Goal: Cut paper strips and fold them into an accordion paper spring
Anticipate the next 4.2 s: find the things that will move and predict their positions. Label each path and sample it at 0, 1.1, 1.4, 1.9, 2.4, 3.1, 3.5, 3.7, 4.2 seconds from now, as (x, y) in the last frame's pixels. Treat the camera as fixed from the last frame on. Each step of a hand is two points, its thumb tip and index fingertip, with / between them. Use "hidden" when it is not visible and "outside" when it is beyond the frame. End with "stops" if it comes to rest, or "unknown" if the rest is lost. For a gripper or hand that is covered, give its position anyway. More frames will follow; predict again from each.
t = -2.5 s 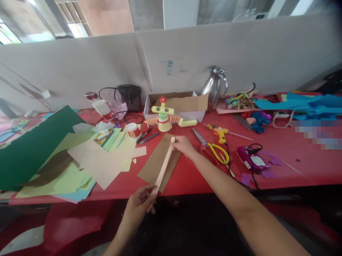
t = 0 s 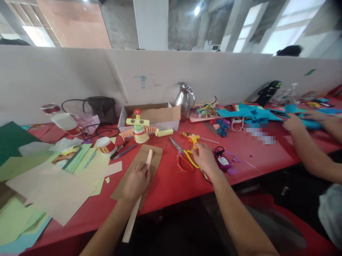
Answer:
narrow folded peach paper strip: (139, 196) (138, 199) (138, 200) (138, 199) (139, 200) (138, 200) (136, 205) (130, 221) (131, 220)
yellow hot glue gun: (193, 139) (177, 148) (172, 152) (163, 152) (162, 151) (162, 152) (186, 139) (192, 141) (191, 145)
left hand: (147, 170)/(150, 168) (145, 172)/(149, 167) (146, 172)/(150, 166) (147, 171)/(150, 165) (147, 171)/(151, 166) (147, 171)/(150, 161) (148, 175)/(151, 167) (145, 185)/(149, 174) (144, 186)/(149, 175)
right hand: (193, 151)/(193, 148) (176, 154)/(177, 152) (171, 159)/(173, 151) (164, 158)/(164, 148) (164, 157)/(165, 149) (164, 157)/(165, 150) (184, 142)/(183, 141) (193, 143)/(194, 143) (151, 169)/(149, 164)

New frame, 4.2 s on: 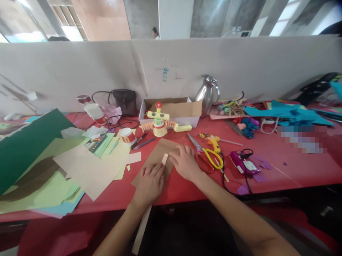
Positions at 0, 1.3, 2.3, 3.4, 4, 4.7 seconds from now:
narrow folded peach paper strip: (149, 205) (152, 183) (166, 171) (160, 162) (132, 181) (154, 165)
yellow hot glue gun: (213, 141) (213, 141) (213, 141) (213, 141) (218, 135) (192, 160)
left hand: (162, 176)/(166, 166) (155, 162)/(159, 156) (156, 165)/(153, 162) (138, 152)/(141, 150) (146, 153)/(146, 156) (140, 152)/(133, 150)
right hand: (169, 161)/(167, 156) (215, 147)/(221, 143) (173, 180)/(170, 173) (194, 160)/(191, 155) (214, 141)/(215, 138) (189, 166)/(186, 169)

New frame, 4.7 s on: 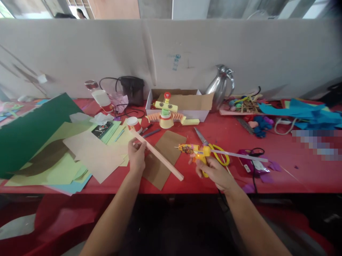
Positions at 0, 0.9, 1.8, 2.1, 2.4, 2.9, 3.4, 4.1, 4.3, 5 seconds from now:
narrow folded peach paper strip: (158, 155) (158, 158) (158, 155) (159, 153) (160, 153) (159, 163) (157, 166) (157, 167) (159, 167) (156, 167)
yellow hot glue gun: (200, 153) (200, 174) (203, 177) (204, 177) (217, 163) (226, 129) (221, 137) stops
left hand: (146, 141)/(138, 139) (145, 142)/(140, 139) (164, 175)/(173, 173) (169, 180)/(178, 173) (172, 183)/(180, 176) (181, 188)/(182, 173) (175, 186)/(179, 171) (151, 176)/(153, 161) (155, 180)/(157, 165) (140, 179)/(142, 169)
right hand: (196, 159)/(191, 162) (199, 180)/(204, 189) (200, 185)/(207, 194) (200, 185)/(205, 193) (214, 167)/(213, 175) (220, 133)/(222, 132) (182, 191)/(179, 177) (181, 187)/(179, 174) stops

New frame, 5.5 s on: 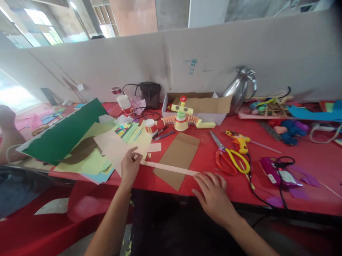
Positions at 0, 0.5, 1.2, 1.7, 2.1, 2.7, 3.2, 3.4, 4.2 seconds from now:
narrow folded peach paper strip: (168, 168) (175, 168) (167, 150) (170, 139) (166, 142) (166, 144) (169, 143) stops
wide peach paper strip: (153, 148) (153, 148) (153, 148) (153, 148) (140, 151) (138, 151) (138, 153) (147, 160) (170, 167)
left hand: (142, 154)/(137, 147) (156, 157)/(152, 150) (135, 143)/(133, 144) (136, 149)/(136, 146) (134, 150)/(137, 147) (134, 150)/(136, 148) (132, 148)/(134, 149) (140, 153)/(143, 156) (154, 164)/(159, 162)
right hand: (196, 187)/(195, 177) (173, 167)/(173, 173) (196, 153)/(199, 160) (191, 143)/(191, 143) (189, 145)/(190, 141) (187, 152)/(184, 147) (199, 144)/(198, 143) (201, 145)/(197, 138) (192, 164)/(193, 165)

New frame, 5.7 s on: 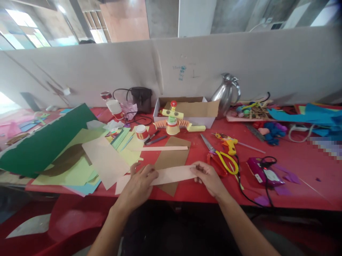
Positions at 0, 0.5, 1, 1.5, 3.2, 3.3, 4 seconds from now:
wide peach paper strip: (167, 176) (168, 174) (167, 176) (166, 172) (116, 164) (116, 158) (116, 158)
left hand: (147, 181)/(158, 179) (145, 179)/(151, 179) (140, 177)/(148, 177) (140, 174)/(146, 174) (117, 154)/(114, 143) (119, 151)/(116, 140) (121, 172)/(119, 165)
right hand: (191, 168)/(191, 170) (190, 168)/(186, 161) (193, 180)/(183, 170) (187, 177)/(183, 167) (189, 180)/(183, 175) (189, 180)/(183, 175) (162, 184)/(154, 184)

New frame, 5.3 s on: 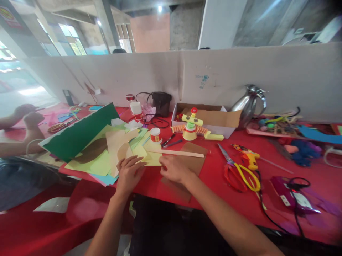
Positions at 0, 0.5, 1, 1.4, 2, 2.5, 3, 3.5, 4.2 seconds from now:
pale yellow paper rectangle: (151, 154) (158, 164) (171, 182) (184, 184) (183, 179) (182, 175) stops
red and white paper cup: (156, 135) (156, 135) (150, 137) (169, 129) stops
left hand: (143, 165)/(148, 165) (155, 153)/(161, 150) (149, 146)/(157, 144) (155, 143)/(161, 140) (179, 197)/(183, 188) (165, 184)/(168, 182) (155, 169)/(151, 170) (153, 169)/(151, 161) (151, 177)/(158, 169)
right hand: (162, 168)/(160, 166) (166, 170)/(161, 172) (200, 189)/(189, 191) (222, 186)/(206, 182) (219, 201)/(212, 192) (213, 186)/(209, 187) (211, 177)/(213, 182) (211, 178)/(209, 169) (207, 186)/(200, 180)

